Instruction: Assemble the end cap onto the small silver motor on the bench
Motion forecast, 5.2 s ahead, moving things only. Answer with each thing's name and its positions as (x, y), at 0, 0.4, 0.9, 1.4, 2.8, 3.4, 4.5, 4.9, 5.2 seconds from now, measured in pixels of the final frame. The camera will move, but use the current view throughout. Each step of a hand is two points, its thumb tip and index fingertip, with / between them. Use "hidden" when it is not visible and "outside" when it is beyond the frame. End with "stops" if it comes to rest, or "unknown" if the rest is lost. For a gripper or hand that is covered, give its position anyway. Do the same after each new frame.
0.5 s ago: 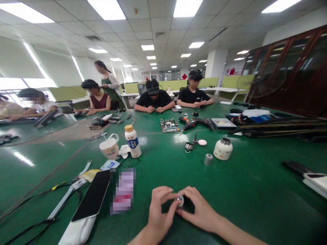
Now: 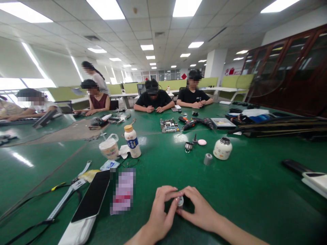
left hand: (175, 201)/(179, 193) (176, 201)/(173, 188) (177, 197)/(177, 193) (169, 187)/(167, 185) (177, 199)/(178, 193) (179, 199)/(172, 195) (179, 202)/(177, 204) (177, 201)/(177, 200) (176, 202)/(178, 192)

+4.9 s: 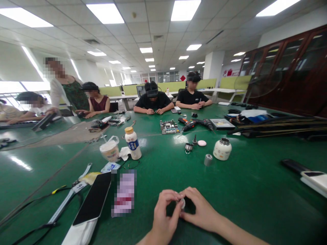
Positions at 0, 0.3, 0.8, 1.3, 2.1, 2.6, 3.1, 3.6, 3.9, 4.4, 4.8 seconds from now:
left hand: (179, 202)/(178, 201) (178, 204)/(179, 194) (178, 203)/(170, 193) (178, 202)/(172, 188) (171, 188)/(163, 178) (172, 190)/(165, 177) (174, 200)/(175, 197) (176, 200)/(175, 200) (178, 203)/(176, 198) (180, 205)/(173, 199) (178, 201)/(174, 197)

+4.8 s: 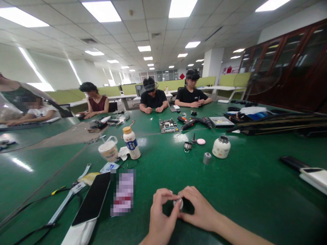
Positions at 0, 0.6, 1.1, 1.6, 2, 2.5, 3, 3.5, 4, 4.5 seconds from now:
left hand: (176, 200)/(173, 196) (166, 187)/(165, 180) (174, 199)/(173, 192) (174, 200)/(172, 195) (176, 201)/(174, 195) (175, 200)/(174, 196) (177, 198)/(173, 196) (176, 197)/(173, 200) (169, 187)/(167, 188) (168, 187)/(163, 180)

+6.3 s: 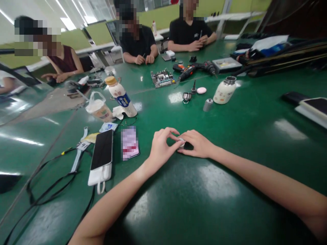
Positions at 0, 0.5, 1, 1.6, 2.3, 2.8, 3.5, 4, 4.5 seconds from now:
left hand: (183, 141)/(178, 134) (183, 141)/(181, 136) (178, 135)/(169, 132) (172, 138)/(168, 136) (181, 141)/(179, 138) (186, 149)/(178, 138) (185, 148)/(181, 142) (186, 148)/(182, 142) (185, 147)/(186, 140)
right hand: (179, 151)/(177, 143) (179, 151)/(177, 142) (179, 151)/(177, 143) (179, 151)/(178, 144) (181, 150)/(177, 143) (188, 145)/(180, 137) (180, 141)/(177, 140) (190, 134)/(186, 127) (183, 139)/(180, 138)

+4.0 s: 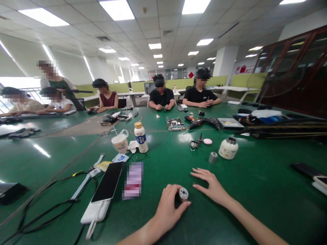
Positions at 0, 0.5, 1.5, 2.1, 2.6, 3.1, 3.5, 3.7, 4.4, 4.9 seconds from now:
right hand: (194, 185)/(190, 176) (185, 191)/(183, 189) (190, 180)/(191, 176) (189, 183)/(190, 184) (181, 192)/(183, 191) (183, 189)/(181, 181) (196, 183)/(196, 182) (191, 182)/(192, 180) (182, 192)/(183, 190) (189, 183)/(190, 180)

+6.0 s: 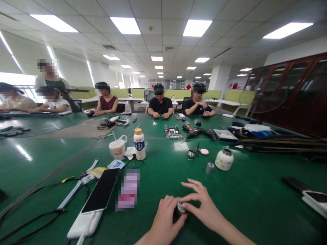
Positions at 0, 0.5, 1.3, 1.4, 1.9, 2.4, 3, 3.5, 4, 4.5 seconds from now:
right hand: (182, 204)/(179, 202) (191, 194)/(190, 197) (200, 204)/(199, 203) (200, 208)/(198, 204) (201, 208)/(198, 205) (185, 202)/(183, 200) (190, 193)/(194, 203) (182, 199)/(180, 201) (204, 210)/(201, 205) (183, 201)/(181, 198)

